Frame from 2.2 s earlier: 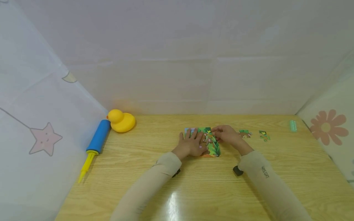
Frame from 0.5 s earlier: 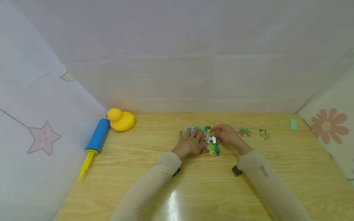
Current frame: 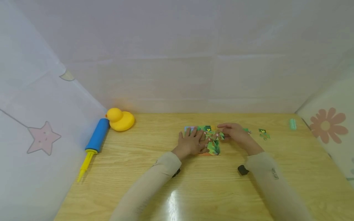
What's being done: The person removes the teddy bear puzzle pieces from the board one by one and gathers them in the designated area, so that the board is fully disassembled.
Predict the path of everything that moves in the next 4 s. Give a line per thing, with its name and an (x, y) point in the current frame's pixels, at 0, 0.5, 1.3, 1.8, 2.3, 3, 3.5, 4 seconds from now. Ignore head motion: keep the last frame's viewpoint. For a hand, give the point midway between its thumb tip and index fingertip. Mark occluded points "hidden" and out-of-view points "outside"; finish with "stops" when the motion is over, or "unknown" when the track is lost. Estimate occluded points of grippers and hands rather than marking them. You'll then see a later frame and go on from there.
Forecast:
puzzle piece with bear paw and leaves: (218, 136) (240, 136) (262, 144) (268, 147) stops
right hand: (215, 128) (236, 128) (260, 138) (265, 143) (270, 141) (273, 140) (273, 136) (252, 126)

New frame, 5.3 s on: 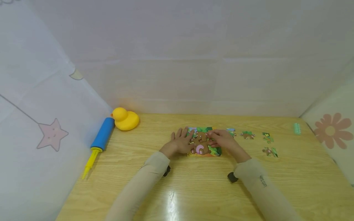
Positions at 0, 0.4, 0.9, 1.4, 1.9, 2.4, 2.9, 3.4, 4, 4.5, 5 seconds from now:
brown puzzle piece with bear face: (203, 141) (203, 141) (203, 141) (203, 141) (203, 140) (203, 140) (206, 140) (215, 138) (234, 140) (244, 141) (249, 144)
right hand: (203, 133) (203, 133) (202, 133) (201, 133) (201, 132) (199, 134) (202, 132) (212, 131) (231, 134) (241, 135) (247, 140)

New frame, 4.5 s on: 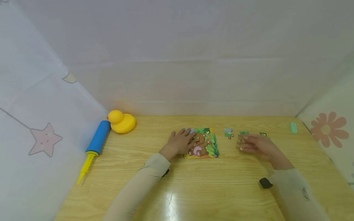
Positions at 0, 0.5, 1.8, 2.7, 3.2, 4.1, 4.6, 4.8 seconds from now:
brown puzzle piece with bear face: (241, 142) (247, 144) (249, 148) (252, 149) stops
right hand: (239, 136) (244, 140) (245, 140) (251, 140) (253, 139) (221, 132) (204, 136) (198, 139)

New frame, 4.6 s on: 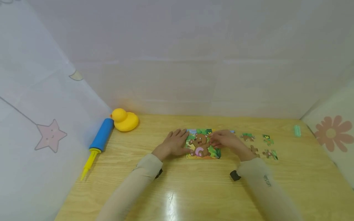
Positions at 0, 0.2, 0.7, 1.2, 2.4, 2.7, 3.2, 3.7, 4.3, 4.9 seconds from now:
puzzle piece with bear arm and yellow patch: (192, 144) (192, 144) (192, 144) (193, 143) (194, 142) (199, 141) (212, 141) (223, 144) (232, 148) (234, 149)
right hand: (206, 136) (200, 139) (197, 142) (195, 141) (195, 138) (201, 137) (212, 138) (222, 140) (231, 145) (234, 146)

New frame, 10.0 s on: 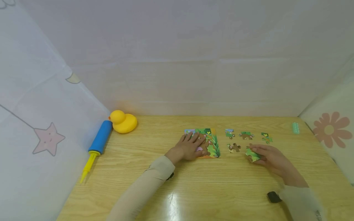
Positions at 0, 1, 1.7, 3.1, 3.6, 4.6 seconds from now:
green leafy corner puzzle piece: (252, 155) (276, 165) stops
right hand: (246, 148) (272, 158) (281, 158) (219, 136) (206, 137) (199, 141)

